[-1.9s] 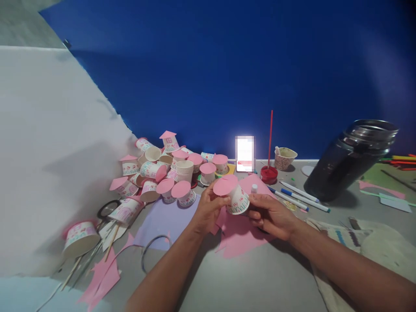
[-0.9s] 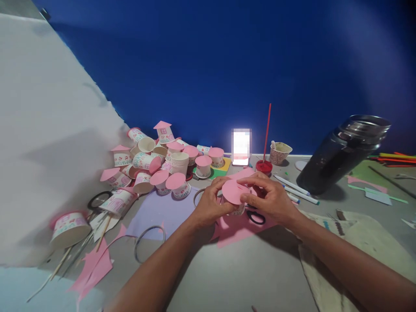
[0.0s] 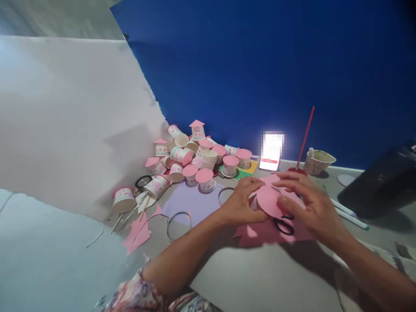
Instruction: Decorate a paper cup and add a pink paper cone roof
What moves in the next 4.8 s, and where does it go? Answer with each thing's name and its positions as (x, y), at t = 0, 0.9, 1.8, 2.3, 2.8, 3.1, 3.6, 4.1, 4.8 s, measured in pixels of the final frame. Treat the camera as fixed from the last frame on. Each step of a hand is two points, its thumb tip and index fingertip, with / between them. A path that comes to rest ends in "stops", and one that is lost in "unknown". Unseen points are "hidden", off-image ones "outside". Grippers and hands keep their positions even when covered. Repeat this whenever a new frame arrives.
decorated paper cup with pink roof: (268, 201) (174, 189) (171, 133) (173, 135) (175, 138) (179, 140) stops
left hand: (270, 217)/(274, 188) (181, 195)/(168, 176) (165, 126)/(165, 122) (171, 124)/(167, 120) (173, 130)/(173, 129) (173, 141)/(164, 132) (202, 221)/(207, 217) (269, 299)/(277, 300) (269, 243)/(270, 247)
right hand: (277, 194)/(271, 187) (253, 228)/(253, 229) (253, 229)/(254, 231) unknown

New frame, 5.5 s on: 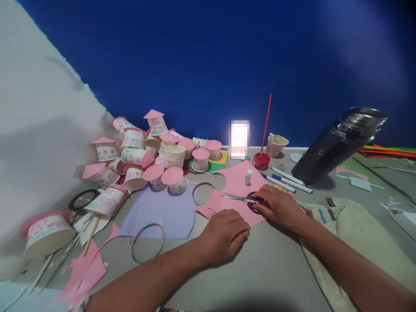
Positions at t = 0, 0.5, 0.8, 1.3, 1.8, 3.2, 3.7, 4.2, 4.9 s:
white glue stick: (248, 177) (248, 177) (248, 177) (248, 177) (248, 177) (248, 177) (248, 177) (248, 177) (252, 197)
black-handled scissors: (246, 199) (255, 189) (250, 205) (250, 205) (248, 205) (267, 202) (312, 199) (317, 210) (319, 210)
grey ring: (203, 193) (203, 193) (202, 193) (160, 212) (159, 221) stops
large pink paper sheet: (237, 191) (237, 191) (237, 191) (237, 191) (237, 191) (237, 191) (254, 198) (249, 195) (245, 217)
small pink paper scrap: (205, 211) (205, 211) (205, 211) (205, 211) (192, 181) hidden hidden hidden hidden
left hand: (248, 233)/(249, 237) (216, 198)/(219, 195) (193, 192)/(201, 181) (150, 198)/(158, 195) (200, 193)/(197, 180) unknown
right hand: (254, 204)/(252, 199) (263, 195)/(261, 193) (258, 207)/(257, 206) (258, 207)/(257, 208) (258, 206)/(258, 207) (272, 210)/(277, 214) (321, 209)/(323, 214) (329, 221)/(332, 225) (250, 208)/(249, 196)

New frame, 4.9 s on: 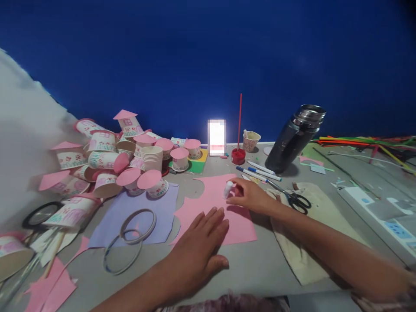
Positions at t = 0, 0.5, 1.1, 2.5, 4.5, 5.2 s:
white glue stick: (228, 190) (295, 168) (290, 172) hidden (291, 171) (291, 171)
large pink paper sheet: (218, 208) (217, 218) (225, 229) (213, 222) stops
left hand: (227, 264)/(229, 226) (223, 262)/(228, 243) (223, 267)/(229, 236) (146, 218)/(149, 223) (209, 214)/(218, 211) (212, 232)/(208, 232)
right hand: (227, 201)/(227, 190) (288, 169)/(296, 175) (288, 177)/(294, 178) (220, 220)/(215, 221) (221, 217)/(213, 213) (221, 211)/(215, 213)

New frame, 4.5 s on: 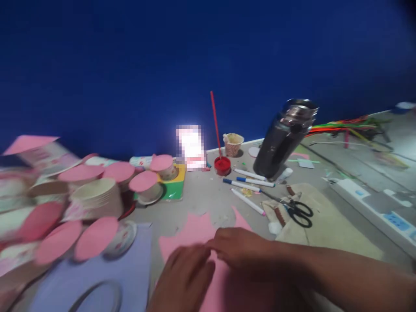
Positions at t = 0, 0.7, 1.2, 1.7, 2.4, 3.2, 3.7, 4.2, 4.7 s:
plain white paper cup: (96, 194) (96, 194) (102, 199) (88, 206) (16, 196) (217, 221) (212, 279) (210, 279) (203, 254)
left hand: (201, 274)/(212, 265) (209, 302)/(204, 303) (75, 220)/(88, 219) (64, 219)/(71, 227) outside (188, 259)/(183, 248) (215, 300)/(213, 258) (199, 299)/(207, 255) (184, 274)/(183, 238)
right hand: (217, 263)/(206, 258) (217, 257)/(209, 257) (217, 263)/(210, 263) (217, 264)/(210, 264) (220, 262)/(211, 265) (220, 235)/(221, 212) (219, 306)/(202, 262) outside/(203, 259) (225, 253)/(210, 230)

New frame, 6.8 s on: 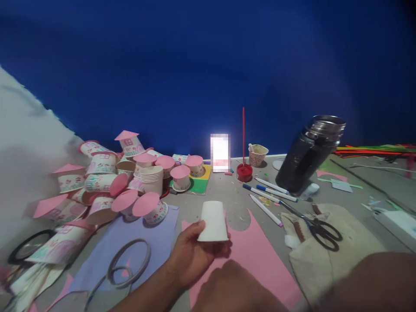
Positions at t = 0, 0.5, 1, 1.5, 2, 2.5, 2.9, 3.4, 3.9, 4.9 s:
plain white paper cup: (213, 222) (206, 203) (209, 210) (205, 212) (207, 210) (206, 214) (208, 215) (208, 213) stops
left hand: (200, 222)/(217, 217) (197, 198)/(207, 195) (199, 202)/(210, 196) (197, 198)/(209, 197) (199, 201)/(211, 198) (199, 200)/(209, 197) (201, 204)/(210, 199) (202, 205)/(214, 201) (201, 206)/(212, 198) (200, 202)/(210, 198)

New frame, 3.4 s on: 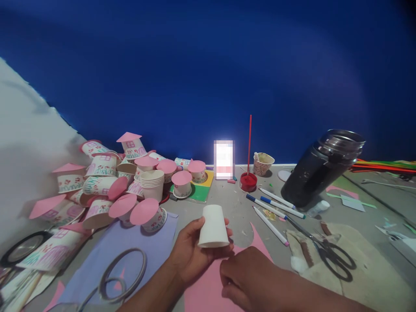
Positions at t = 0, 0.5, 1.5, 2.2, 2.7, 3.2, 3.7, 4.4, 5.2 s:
plain white paper cup: (213, 227) (212, 228) (212, 225) (215, 225) (213, 228) (211, 230) (216, 230) (214, 230) (219, 233)
white marker with pink end: (270, 225) (270, 225) (270, 225) (270, 225) (263, 214) (263, 210) (261, 224) (267, 223) (258, 233)
right hand: (226, 295)/(229, 294) (225, 295)/(228, 292) (226, 257)/(235, 263) (271, 224)/(279, 227) (267, 217)/(265, 213) (266, 217)/(257, 209) (268, 237)/(256, 222) (267, 221)/(256, 218) (261, 229)/(257, 227)

